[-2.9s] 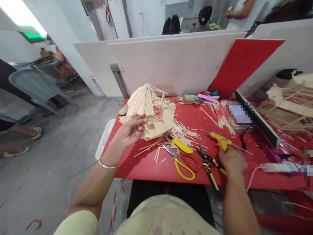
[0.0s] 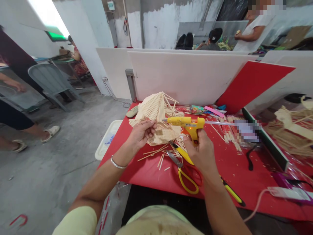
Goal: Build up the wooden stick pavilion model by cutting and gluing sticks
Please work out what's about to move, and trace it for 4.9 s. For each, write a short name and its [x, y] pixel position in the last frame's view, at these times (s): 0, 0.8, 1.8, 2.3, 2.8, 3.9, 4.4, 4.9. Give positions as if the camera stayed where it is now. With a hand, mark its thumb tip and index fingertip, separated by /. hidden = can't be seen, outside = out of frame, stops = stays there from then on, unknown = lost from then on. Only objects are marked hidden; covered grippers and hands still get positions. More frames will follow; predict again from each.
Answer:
yellow hot glue gun: [188, 124] [178, 122] [176, 123] [177, 123] stops
right hand: [185, 136]/[189, 132] [178, 131]/[182, 127] [174, 128]/[183, 130] [178, 129]/[183, 129] [178, 129]/[182, 131] [179, 130]/[183, 132] stops

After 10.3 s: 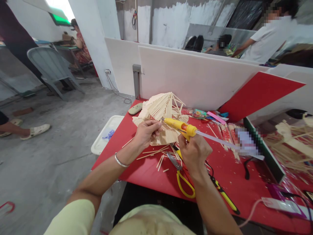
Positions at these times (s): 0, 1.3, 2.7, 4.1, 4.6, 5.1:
yellow hot glue gun: [183, 127] [184, 127] [186, 128] [184, 129] [185, 129] [190, 128]

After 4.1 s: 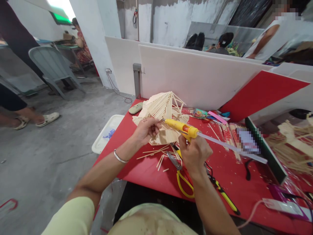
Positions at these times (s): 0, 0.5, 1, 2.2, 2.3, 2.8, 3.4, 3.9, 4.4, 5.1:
left hand: [159, 120]/[159, 123] [159, 120]/[159, 124] [160, 119]/[159, 123] [166, 124]/[163, 126] stops

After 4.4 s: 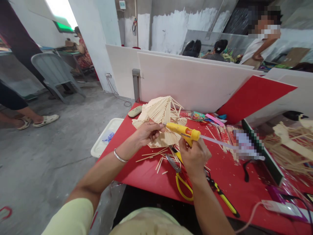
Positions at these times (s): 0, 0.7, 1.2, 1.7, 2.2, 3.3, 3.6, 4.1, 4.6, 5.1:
yellow hot glue gun: [186, 132] [186, 132] [185, 131] [183, 130] [181, 130] [198, 132] [200, 133] [202, 136] stops
thin wooden stick: [163, 125] [163, 125] [163, 125] [162, 125] [161, 125] [166, 126] [167, 126] [157, 130] [166, 127] [169, 129]
left hand: [163, 125]/[162, 128] [164, 126]/[162, 128] [164, 125]/[162, 128] [163, 126]/[162, 129] [163, 126]/[161, 129] [166, 126]/[162, 129] [167, 129]/[164, 130] [152, 134]/[150, 138] [163, 131]/[163, 131] [163, 139]/[166, 133]
right hand: [184, 138]/[188, 140] [184, 138]/[187, 141] [184, 138]/[187, 141] [182, 136]/[186, 141] [182, 135]/[186, 139] [188, 137]/[190, 137] [189, 138]/[190, 138] [190, 140]/[191, 139] [191, 142]/[192, 141] [192, 143]/[192, 145]

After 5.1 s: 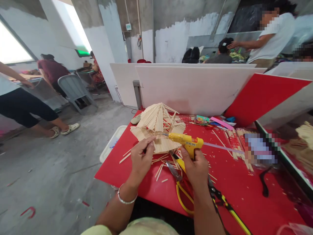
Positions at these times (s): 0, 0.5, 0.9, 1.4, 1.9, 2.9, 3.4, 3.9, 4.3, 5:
yellow hot glue gun: [188, 142] [214, 150] [267, 170] [241, 163] [222, 156] [233, 173] [226, 170] [231, 176] stops
thin wooden stick: [158, 135] [183, 149] [198, 160] [201, 166] [193, 169] [194, 176] [178, 169] [155, 163] [161, 166] hidden
left hand: [153, 145]/[156, 138] [178, 153]/[181, 153] [196, 161]/[190, 175] [191, 172]/[201, 170] [184, 175]/[193, 180] [194, 176]/[183, 185] [177, 171]/[178, 176] [154, 164]/[156, 167] [160, 167]/[162, 170] [173, 173]/[175, 176]
right hand: [182, 148]/[185, 150] [208, 158]/[211, 161] [263, 181]/[276, 197] [245, 178]/[246, 185] [223, 169]/[223, 171] [235, 176]/[236, 183] [212, 161]/[218, 156] [178, 153]/[179, 146] [177, 154]/[179, 148] [199, 168]/[197, 167]

